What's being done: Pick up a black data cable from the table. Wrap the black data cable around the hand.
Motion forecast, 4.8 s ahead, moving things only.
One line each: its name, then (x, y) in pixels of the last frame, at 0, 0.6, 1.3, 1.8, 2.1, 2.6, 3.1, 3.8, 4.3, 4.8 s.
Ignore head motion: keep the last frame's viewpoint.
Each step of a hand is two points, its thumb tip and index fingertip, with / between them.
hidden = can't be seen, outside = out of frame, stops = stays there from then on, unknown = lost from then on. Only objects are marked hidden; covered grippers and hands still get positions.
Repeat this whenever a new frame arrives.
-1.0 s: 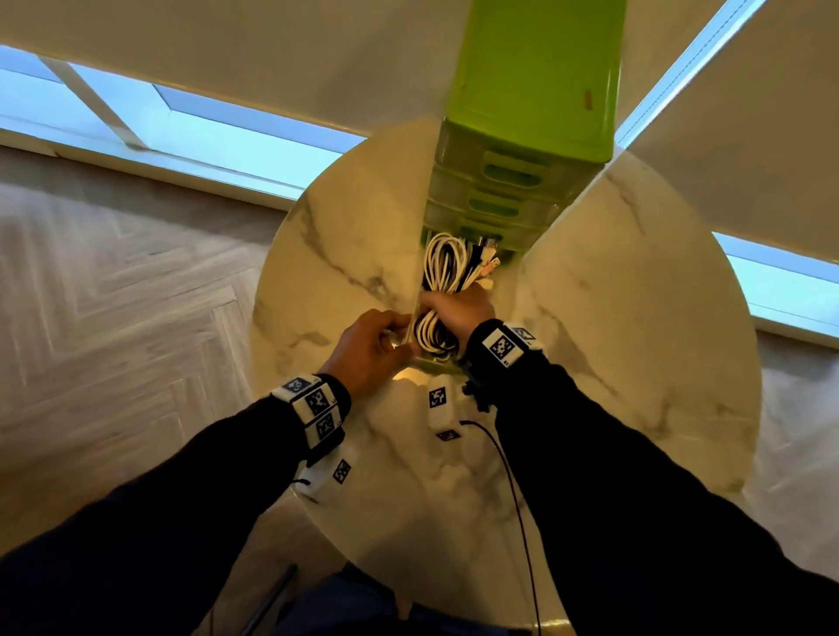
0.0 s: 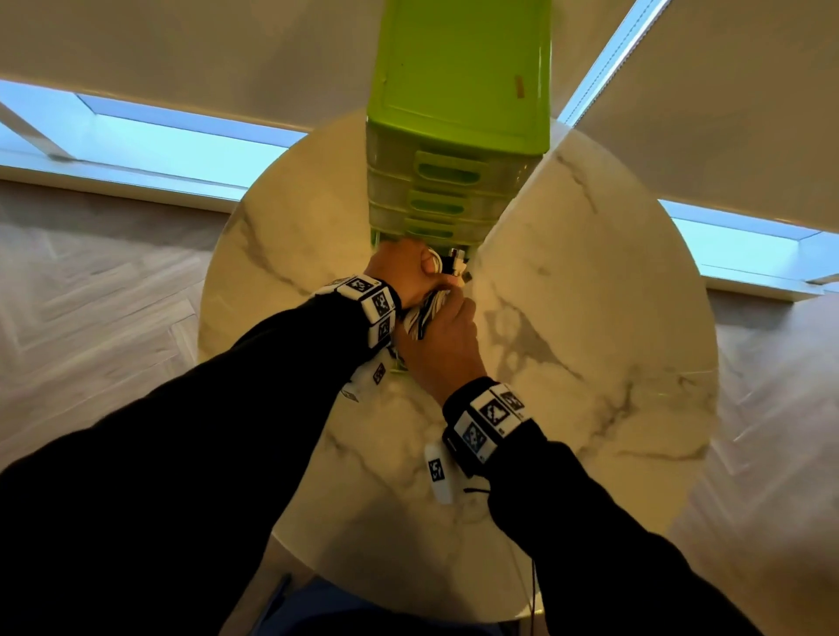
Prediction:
bundle of coiled white and black cables: (431, 296) (415, 295) (413, 298) (415, 295) (411, 295) (412, 281) (413, 264) (417, 251) (415, 244) (429, 243)
translucent green plastic drawer: (419, 319) (419, 319) (419, 319) (419, 319) (408, 321) (409, 307) (412, 288) (420, 265) (419, 258) (430, 253)
left hand: (465, 282)/(427, 280) (407, 286)/(427, 256) (415, 296)/(425, 267) (418, 292)/(430, 260) (410, 288)/(386, 246) (399, 251)/(376, 193) (402, 228)/(371, 185) (408, 222)/(373, 178) (414, 243)/(370, 180) (414, 252)/(378, 181)
right hand: (396, 319)/(442, 296) (410, 314)/(447, 284) (411, 293)/(443, 255) (371, 359)/(425, 286) (401, 377)/(418, 291) (402, 358)/(403, 278) (427, 322)/(427, 280) (453, 286)/(439, 255) (449, 275)/(428, 256) (451, 275)/(483, 217)

